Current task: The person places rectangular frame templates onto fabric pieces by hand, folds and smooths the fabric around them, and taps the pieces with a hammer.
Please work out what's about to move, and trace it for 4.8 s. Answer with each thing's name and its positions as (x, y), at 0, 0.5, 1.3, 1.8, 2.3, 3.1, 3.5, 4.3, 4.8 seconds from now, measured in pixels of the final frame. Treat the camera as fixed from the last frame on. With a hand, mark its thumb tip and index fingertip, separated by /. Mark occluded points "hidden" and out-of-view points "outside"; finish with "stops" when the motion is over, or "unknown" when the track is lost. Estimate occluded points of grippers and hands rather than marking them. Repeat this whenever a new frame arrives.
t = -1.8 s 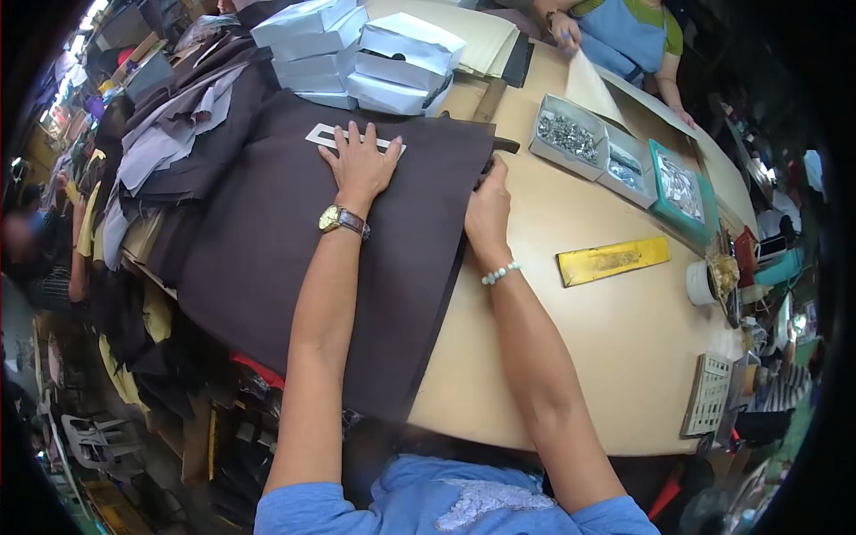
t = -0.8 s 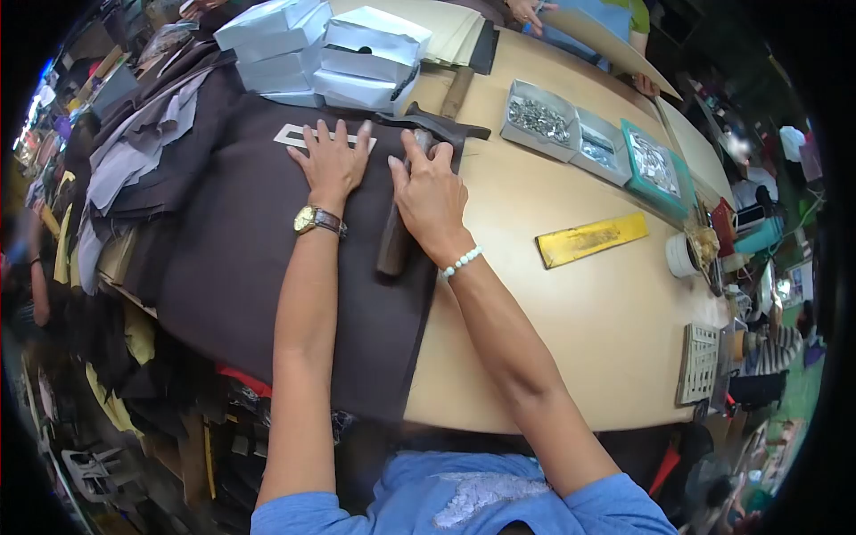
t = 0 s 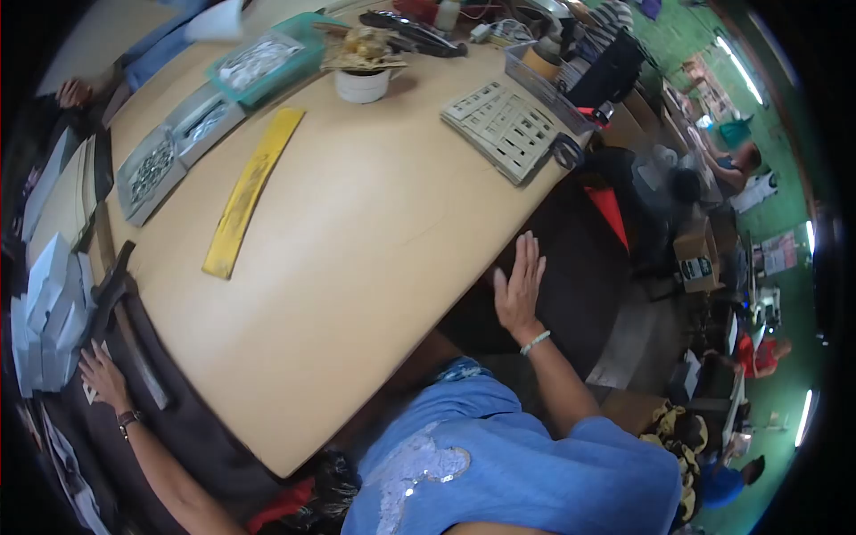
dark brown fabric piece: (555, 281) (572, 265) (313, 296) (307, 290) (318, 296) (335, 315) (355, 307) (339, 319) (325, 323)
left hand: (102, 359)/(89, 339) (146, 355)/(108, 334) (229, 385)/(185, 357) (364, 357)/(309, 317) unknown
right hand: (493, 273)/(518, 240) (543, 241)/(552, 235) (370, 263)/(368, 212) (367, 257)/(364, 207) (453, 265)/(472, 248) (509, 195)/(499, 181) (512, 267)/(518, 249) (380, 291)/(380, 229) (258, 178)/(228, 173)

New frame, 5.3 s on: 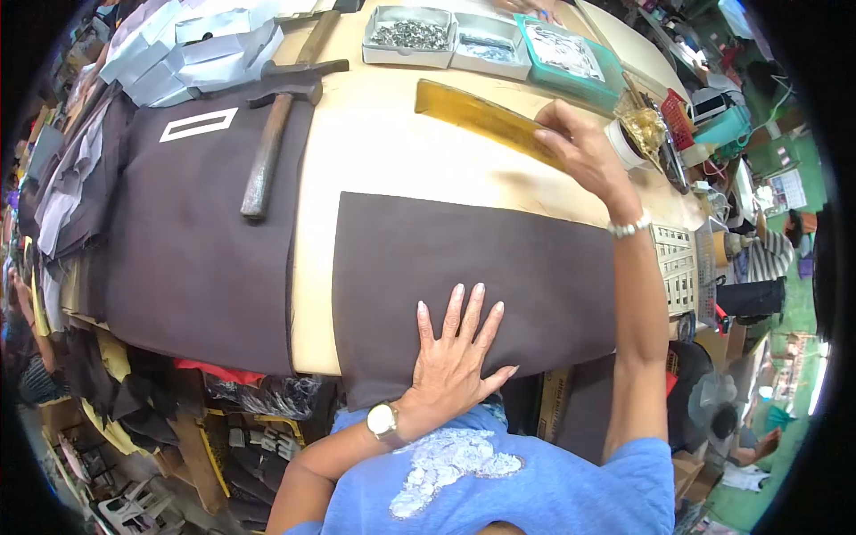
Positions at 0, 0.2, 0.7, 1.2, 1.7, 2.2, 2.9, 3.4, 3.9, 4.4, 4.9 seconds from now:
long yellow strip template: (498, 123) (469, 228) (471, 252) (471, 252) (471, 252) (470, 272) (478, 240) stops
dark brown fabric piece: (468, 292) (471, 294) (473, 300) (470, 290) (470, 325) (471, 318) stops
right hand: (540, 137)/(541, 127) (527, 212)/(520, 193) (559, 278)/(588, 250) (556, 287)/(592, 256) (550, 336)/(588, 304) (572, 282)/(586, 261) (555, 284)/(576, 255) stops

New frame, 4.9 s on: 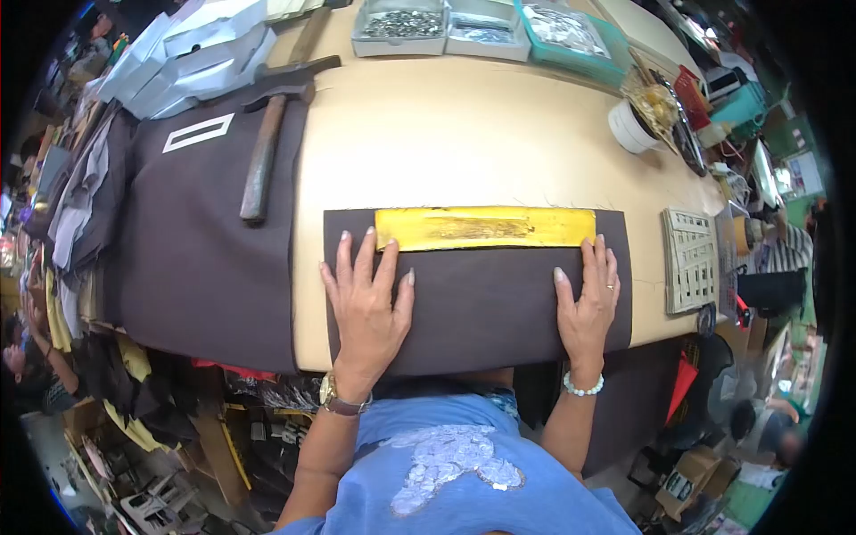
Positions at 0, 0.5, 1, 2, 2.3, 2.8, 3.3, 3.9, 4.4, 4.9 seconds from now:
long yellow strip template: (487, 227) (486, 227) (500, 227) (500, 227) (500, 225) (505, 226) (492, 226) stops
white rectangular frame template: hidden hidden (689, 266) (691, 250) (691, 250) (639, 225) (494, 270) (494, 263) stops
left hand: (404, 279)/(392, 244) (398, 274)/(397, 237) (400, 274)/(432, 229) (406, 271)/(431, 230) (405, 271)/(430, 232) (415, 247)/(436, 231) (417, 242)/(427, 228) (422, 264)/(426, 229) stops
right hand: (560, 274)/(589, 242) (568, 257)/(585, 238) (619, 250)/(628, 236) (689, 254)/(693, 256) (686, 261)/(693, 257) (683, 266)/(702, 242) (559, 269)/(565, 253) (557, 266)/(567, 249) (561, 265)/(576, 248) (559, 262)/(578, 245)

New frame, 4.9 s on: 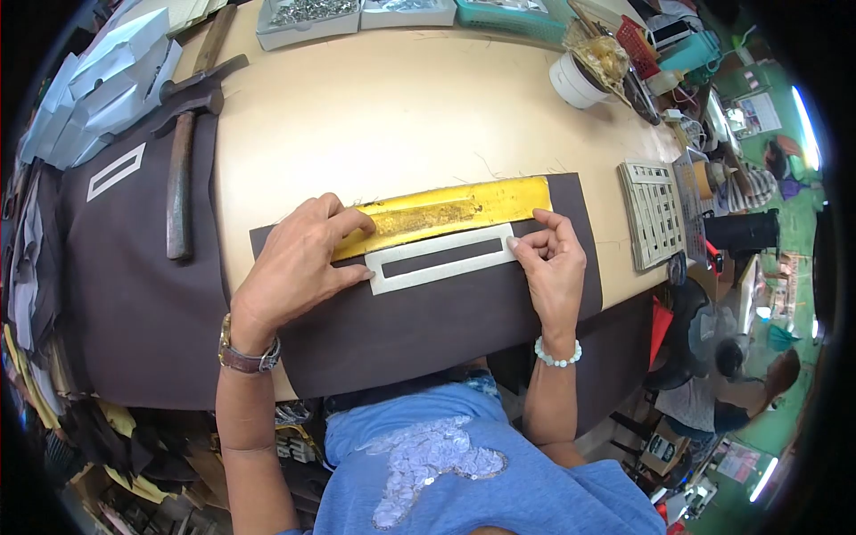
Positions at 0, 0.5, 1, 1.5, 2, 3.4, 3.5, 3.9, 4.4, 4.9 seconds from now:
long yellow strip template: (433, 215) (437, 60) stops
dark brown fabric piece: (432, 308) (432, 308) (432, 308) (432, 308) (432, 308) (389, 338) (232, 393) (124, 321) (149, 275) (148, 270)
white rectangular frame template: (441, 258) (443, 264) (452, 263) (447, 268) (453, 266) (361, 332) (176, 409) (44, 259) (110, 184) (112, 174)
left hand: (361, 272)/(361, 230) (361, 296)/(380, 276) (344, 307)/(378, 275) (348, 308)/(376, 275) (352, 307)/(378, 274) (252, 423)/(195, 414) (145, 495)/(108, 499) unknown
right hand: (514, 239)/(533, 217) (516, 247)/(515, 235) (418, 295)/(409, 242) (526, 251)/(531, 213) (471, 308)/(469, 264) (564, 263)/(572, 262) (441, 241)/(470, 244) (155, 184)/(168, 189) (189, 163)/(196, 124) (193, 169)/(202, 124)

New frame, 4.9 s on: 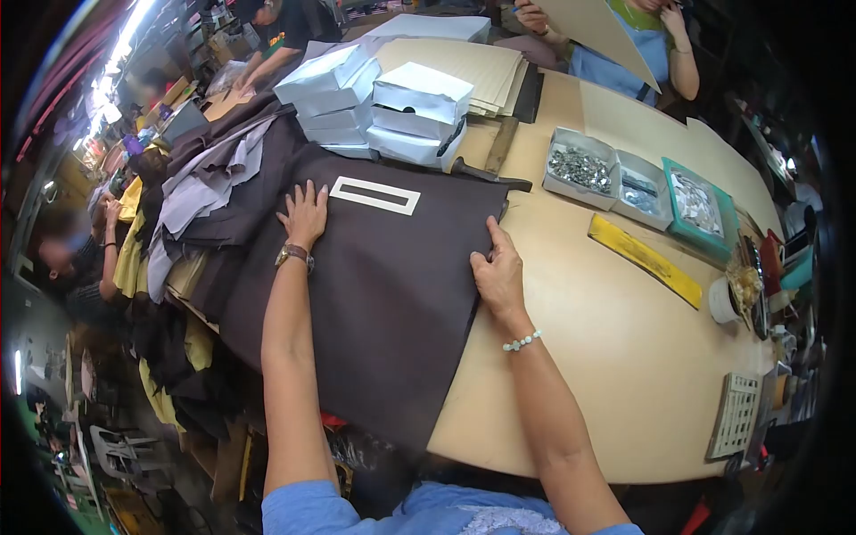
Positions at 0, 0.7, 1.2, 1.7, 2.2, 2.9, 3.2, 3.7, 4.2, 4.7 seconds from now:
wooden-handled hammer: hidden (502, 207) (500, 210) (501, 231) (461, 227) (455, 233) (458, 233) (465, 223) (467, 228) (462, 233)
left hand: (325, 192)/(307, 182) (410, 200)/(386, 174) (417, 199)/(392, 177) (428, 204)/(394, 178) (430, 206)/(394, 179) (414, 198)/(393, 177) stops
right hand: (478, 256)/(491, 222) (481, 242)/(505, 212) (489, 242)/(508, 209) (494, 219)/(537, 187) (444, 212)/(463, 179) (550, 359)/(569, 333) (434, 260)/(475, 214) (449, 249)/(469, 199) (446, 244)/(464, 215) (413, 298)/(451, 253)

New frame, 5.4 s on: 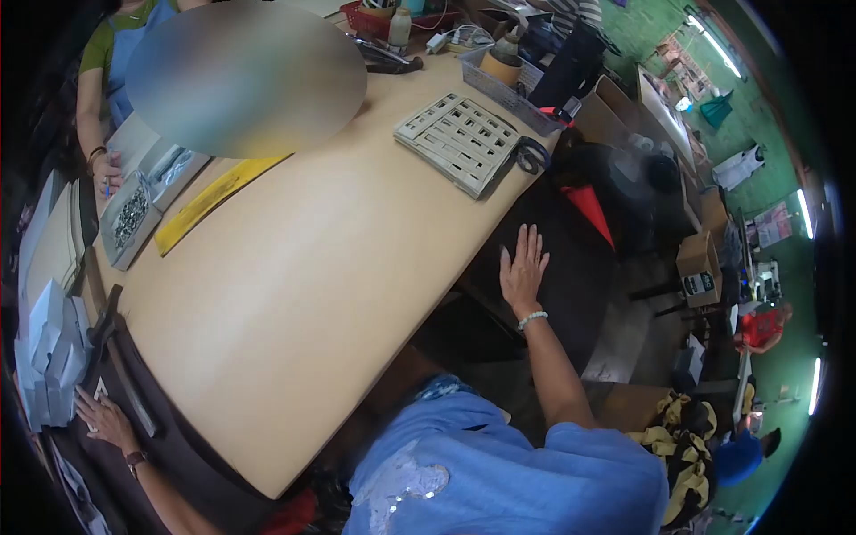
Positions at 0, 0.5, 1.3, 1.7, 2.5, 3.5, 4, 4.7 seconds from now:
long yellow strip template: (217, 195) (217, 195) (217, 195) (217, 195) (255, 315) (249, 286) stops
dark brown fabric piece: (555, 274) (549, 270) (296, 313) (298, 329) (307, 344) (300, 344) stops
left hand: (97, 393)/(77, 384) (202, 434)/(147, 411) (250, 400)/(182, 389) (385, 392)/(339, 346) (389, 401)/(340, 363) (233, 374)/(207, 358) stops
right hand: (503, 248)/(524, 226) (580, 237)/(561, 230) (343, 301)/(351, 250) (242, 239)/(239, 201) (261, 275)/(247, 245) (329, 254)/(321, 224) stops

